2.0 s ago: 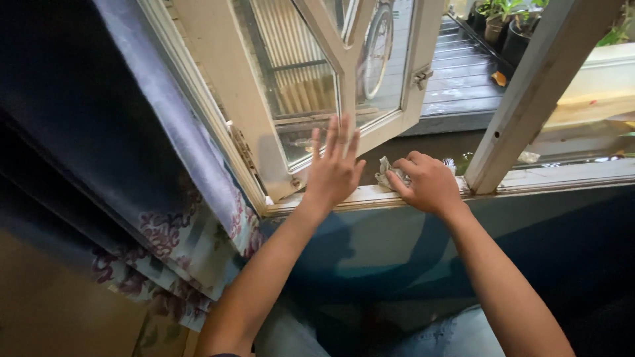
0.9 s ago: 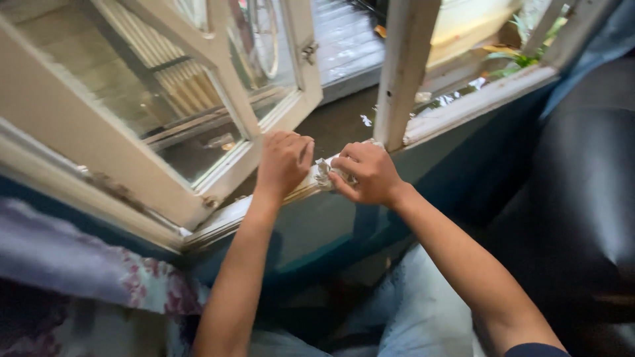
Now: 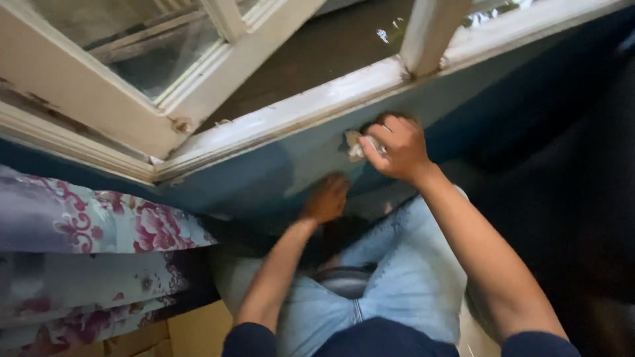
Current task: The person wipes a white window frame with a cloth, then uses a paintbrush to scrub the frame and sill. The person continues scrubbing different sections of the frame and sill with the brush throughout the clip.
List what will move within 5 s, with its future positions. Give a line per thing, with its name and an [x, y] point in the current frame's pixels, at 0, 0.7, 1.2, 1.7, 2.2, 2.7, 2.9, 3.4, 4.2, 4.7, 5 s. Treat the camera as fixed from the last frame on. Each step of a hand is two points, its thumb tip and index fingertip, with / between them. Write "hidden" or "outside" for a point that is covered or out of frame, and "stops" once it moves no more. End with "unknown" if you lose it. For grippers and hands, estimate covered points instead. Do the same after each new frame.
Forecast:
crumpled dirty white cloth: [364, 148] [351, 201] [356, 201] [360, 201] [365, 201] [365, 204] [381, 196] [479, 164] [476, 118] [541, 112] outside
wooden paintbrush with orange tip: hidden hidden hidden hidden [349, 210] [337, 203] [341, 192] [421, 172] [446, 117] [461, 134] [467, 136]
left hand: [347, 195]/[351, 183] [334, 209]/[327, 212] [356, 196]/[355, 198] [357, 206]/[353, 208] [361, 215]/[354, 213] [344, 207]/[335, 205] [345, 191]/[332, 193] [419, 170]/[419, 167] [455, 122]/[448, 119] [462, 135]/[463, 122] [470, 138]/[472, 122]
right hand: [362, 139]/[370, 137] [354, 194]/[355, 194] [370, 193]/[371, 200] [370, 194]/[367, 196] [367, 193]/[368, 191] [365, 193]/[368, 186] [384, 184]/[385, 178] [491, 152]/[494, 150] [459, 132]/[484, 113] [522, 146]/[557, 103] outside

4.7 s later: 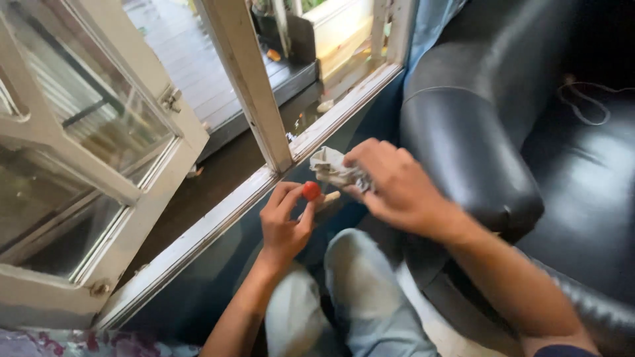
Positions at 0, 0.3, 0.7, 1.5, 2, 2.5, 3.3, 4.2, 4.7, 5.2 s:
crumpled dirty white cloth: [339, 170] [400, 121] [422, 113] [460, 104] [460, 104] [460, 104] hidden hidden hidden hidden
wooden paintbrush with orange tip: [317, 196] [320, 197] [359, 149] [337, 162] [296, 179] [222, 166] [184, 115] [170, 119] [181, 127] [174, 125]
white wooden window sash with glass panes: [55, 144] [55, 144] [55, 144] [55, 144] [55, 144] [22, 138] [40, 124] [22, 130] [30, 127] [35, 128]
left hand: [319, 196]/[313, 189] [323, 196]/[316, 187] [373, 150]/[367, 142] [352, 163]/[342, 155] [301, 187]/[296, 173] [176, 190]/[170, 191] [176, 151]/[174, 143] [157, 151]/[156, 146] [160, 150]/[160, 146] [167, 151]/[166, 147]
right hand: [350, 189]/[347, 161] [408, 134]/[403, 104] [441, 125]/[434, 102] [410, 149]/[397, 121] [307, 212]/[306, 176] [209, 165]/[221, 169] [167, 111]/[181, 118] [160, 121]/[148, 105] [171, 132]/[158, 123] [165, 127]/[154, 100]

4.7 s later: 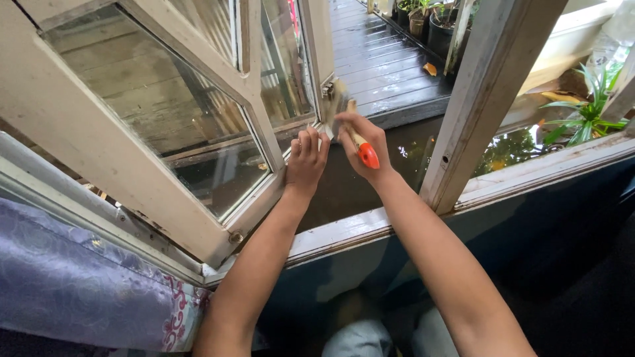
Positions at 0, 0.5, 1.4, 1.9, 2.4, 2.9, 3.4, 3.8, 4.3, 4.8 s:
wooden paintbrush with orange tip: [352, 129] [352, 127] [366, 127] [359, 127] [360, 127] [356, 130] [356, 130] [355, 129] [355, 128] [361, 132]
right hand: [340, 130]/[335, 118] [343, 126]/[348, 97] [353, 117]/[360, 97] [347, 123]/[350, 100] [349, 122]/[352, 98] [343, 125]/[345, 101] [343, 125]/[346, 101] [341, 128]/[347, 103] [340, 128]/[348, 101] [343, 125]/[355, 97]

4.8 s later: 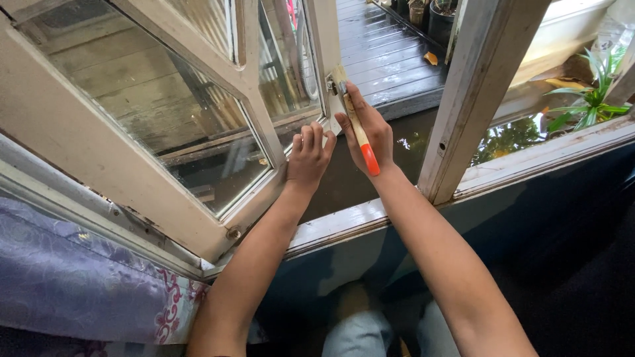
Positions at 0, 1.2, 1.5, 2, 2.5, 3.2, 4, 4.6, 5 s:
left hand: [318, 137]/[325, 135] [327, 140]/[332, 134] [329, 142]/[333, 134] [333, 145]/[336, 137] [325, 147]/[334, 137] [319, 145]/[333, 135] [323, 148]/[335, 137] [321, 145]/[334, 131] [320, 136]/[326, 130]
right hand: [337, 115]/[348, 85] [334, 115]/[343, 85] [333, 118]/[339, 87] [336, 116]/[339, 88] [339, 115]/[340, 92] stops

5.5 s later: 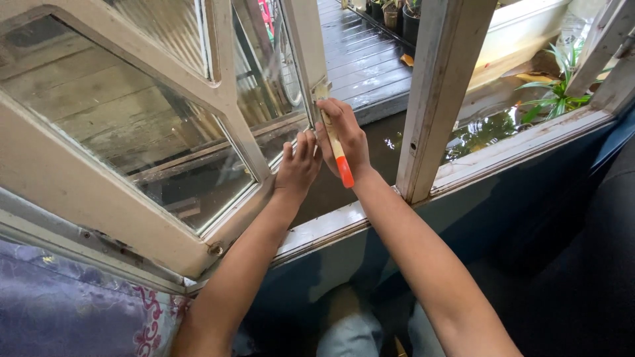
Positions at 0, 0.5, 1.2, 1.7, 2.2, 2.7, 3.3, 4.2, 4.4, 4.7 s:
right hand: [318, 122]/[316, 103] [315, 123]/[314, 104] [317, 122]/[316, 103] [316, 124]/[314, 105] [317, 123]/[315, 105] [324, 121]/[330, 100] [320, 125]/[320, 104] stops

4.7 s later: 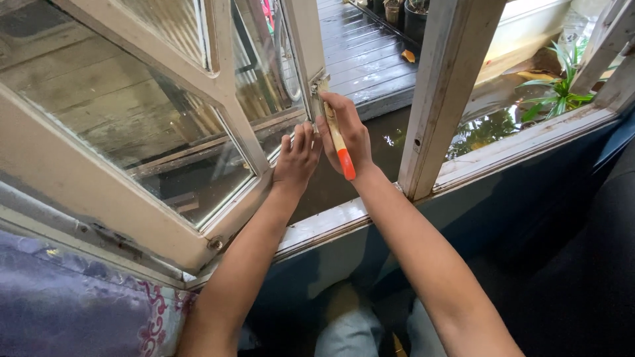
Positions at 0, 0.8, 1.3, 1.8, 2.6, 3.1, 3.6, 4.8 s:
right hand: [319, 116]/[320, 94] [317, 116]/[329, 90] [320, 115]/[325, 91] [310, 123]/[309, 103] [318, 115]/[319, 94] [324, 114]/[327, 93] [329, 114]/[338, 90] [321, 118]/[320, 96]

